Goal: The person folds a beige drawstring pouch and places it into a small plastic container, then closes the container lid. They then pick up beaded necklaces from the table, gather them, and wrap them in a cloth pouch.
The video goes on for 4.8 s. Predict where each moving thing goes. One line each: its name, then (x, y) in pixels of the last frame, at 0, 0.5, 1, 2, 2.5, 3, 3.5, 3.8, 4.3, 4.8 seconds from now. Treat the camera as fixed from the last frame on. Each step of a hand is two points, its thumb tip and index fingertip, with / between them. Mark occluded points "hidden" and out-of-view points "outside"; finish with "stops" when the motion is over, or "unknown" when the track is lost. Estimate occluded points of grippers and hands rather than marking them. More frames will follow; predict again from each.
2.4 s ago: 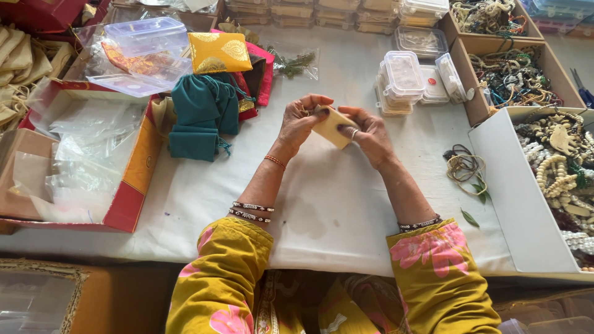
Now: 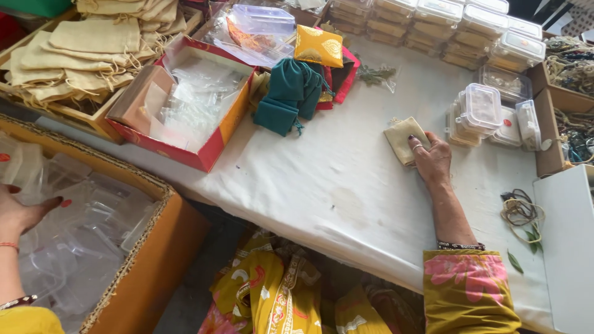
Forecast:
small clear plastic container: hidden hidden hidden (411, 100) (407, 111) (398, 115) (402, 115) (387, 105) (390, 127) (413, 119)
right hand: (412, 138)/(417, 133) (411, 135)/(414, 132) (411, 135)/(415, 131) (423, 129)/(427, 117) (415, 127)/(414, 120) (411, 128)/(407, 121) (405, 133)/(408, 122) (414, 132)/(412, 121) (423, 126)/(408, 134) (437, 131)/(423, 125)

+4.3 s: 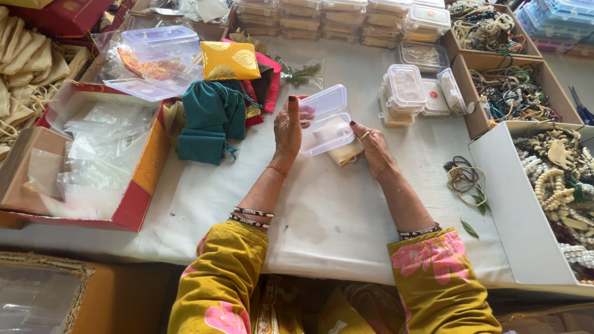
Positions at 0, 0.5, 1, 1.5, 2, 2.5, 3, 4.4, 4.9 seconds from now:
beige drawstring pouch: (342, 146) (354, 138) (339, 140) (352, 117) (329, 141) (331, 134) (330, 134) (342, 132) (333, 132)
small clear plastic container: (327, 130) (346, 117) (326, 124) (321, 121) (340, 131) (342, 129) (337, 122) (344, 126) (334, 127)
left hand: (291, 98)/(307, 98) (333, 121)/(319, 91) (303, 102)/(311, 108) (304, 101)/(306, 106) (323, 113)/(328, 110) (332, 140)/(331, 104) (328, 129)/(319, 96) (324, 130)/(326, 105) (308, 104)/(319, 105)
right hand: (357, 122)/(346, 131) (371, 123)/(357, 119) (356, 124)/(340, 127) (369, 125)/(373, 110) (343, 135)/(334, 123) (342, 134)/(343, 120) (335, 132)/(359, 113) (362, 126)/(359, 110) (380, 112)/(354, 109)

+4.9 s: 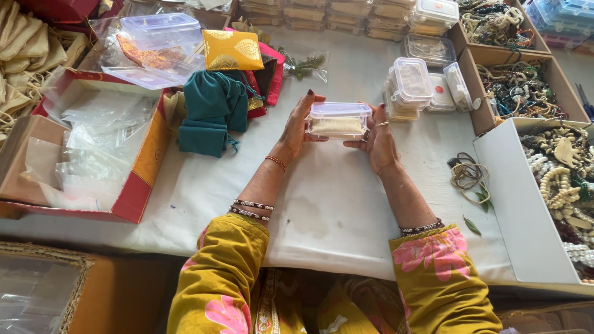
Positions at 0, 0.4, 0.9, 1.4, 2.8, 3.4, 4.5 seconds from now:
beige drawstring pouch: (337, 126) (334, 123) (327, 116) (344, 122) (341, 137) (335, 133) (337, 124)
small clear plastic container: (339, 121) (335, 120) (327, 113) (341, 119) (342, 129) (336, 130) (340, 119)
left hand: (313, 96)/(323, 98) (323, 117)/(320, 94) (316, 109)/(310, 92) (337, 116)/(331, 93) (331, 118)/(335, 105) (315, 102)/(329, 100) (316, 100)/(334, 99)
right hand: (386, 106)/(359, 103) (363, 123)/(364, 102) (338, 132)/(347, 103) (359, 116)/(358, 107) (370, 115)/(366, 107) (363, 118)/(358, 116) (350, 129)/(360, 109)

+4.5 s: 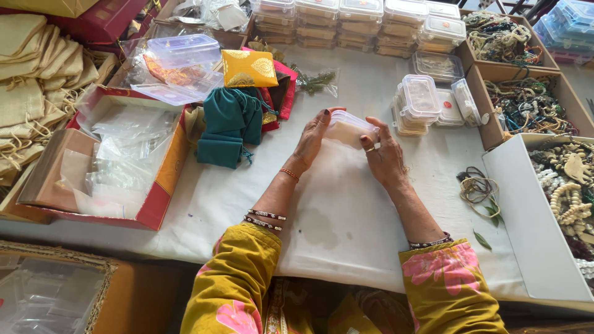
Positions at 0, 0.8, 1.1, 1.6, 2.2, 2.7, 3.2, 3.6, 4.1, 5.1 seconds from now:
small clear plastic container: (350, 128) (349, 132) (347, 132) (346, 132) (346, 130) (349, 127) (350, 136) (381, 110) (465, 110) (449, 105)
left hand: (326, 110)/(343, 109) (335, 116)/(346, 112) (336, 118)/(344, 114) (338, 120)/(342, 111) (330, 113)/(339, 114) (335, 115)/(343, 108) (342, 121)/(347, 118) (337, 117)/(334, 104) (344, 127)/(342, 118) (346, 136)/(346, 126)
right hand: (359, 137)/(370, 118) (363, 132)/(368, 116) (360, 132)/(368, 114) (358, 131)/(365, 115) (354, 137)/(362, 119) (356, 135)/(365, 117) (367, 127)/(369, 115) (384, 124)/(397, 110) (460, 115)/(485, 112) (394, 122)/(395, 120)

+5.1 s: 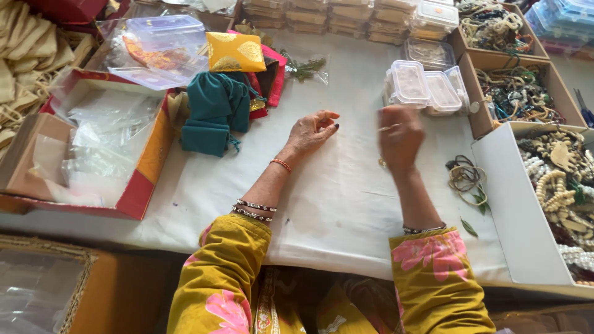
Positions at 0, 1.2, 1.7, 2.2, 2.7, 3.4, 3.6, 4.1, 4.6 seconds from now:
black and beige cord necklaces: (465, 176) (465, 176) (465, 176) (465, 176) (420, 164) (352, 145) (351, 145) (346, 141) (337, 139)
small tan bead strand: (383, 163) (383, 163) (383, 163) (383, 163) (383, 163) (383, 163) (383, 163) (370, 143) (356, 123)
left hand: (336, 126)/(337, 116) (211, 179)/(211, 157) (139, 145)/(138, 130) (349, 152)/(351, 134) (341, 149)/(343, 137) (345, 135)/(345, 119) (332, 128)/(338, 118) (337, 129)/(333, 113) (344, 128)/(349, 128)
right hand: (385, 112)/(386, 110) (337, 143)/(338, 130) (340, 142)/(342, 131) (357, 127)/(359, 122) (429, 151)/(431, 137) (355, 127)/(354, 114) (375, 134)/(376, 128) (363, 140)/(367, 138) (369, 120)/(365, 118)

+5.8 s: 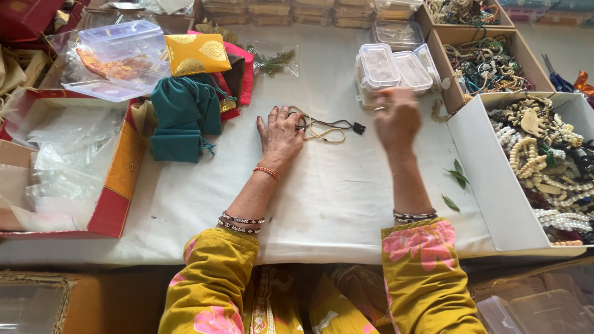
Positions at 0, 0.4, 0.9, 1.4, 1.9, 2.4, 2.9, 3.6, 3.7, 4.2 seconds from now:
black and beige cord necklaces: (323, 129) (312, 129) (320, 124) (324, 127) (314, 132) (309, 129) (314, 125) (294, 119) (286, 121) (309, 129)
left hand: (301, 130)/(299, 117) (302, 133)/(303, 119) (305, 117)/(304, 113) (275, 93)/(274, 86) (313, 113)/(316, 100) (307, 114)/(319, 103) (287, 103)/(292, 89) (246, 80)/(257, 69) (256, 83)/(264, 68) (293, 102)/(304, 111)
right hand: (381, 100)/(381, 98) (316, 140)/(316, 130) (347, 101)/(345, 99) (394, 88)/(388, 88) (326, 119)/(322, 110) (308, 138)/(304, 114) (344, 107)/(337, 105) (328, 117)/(324, 119) (313, 131)/(310, 130) (322, 121)/(319, 124)

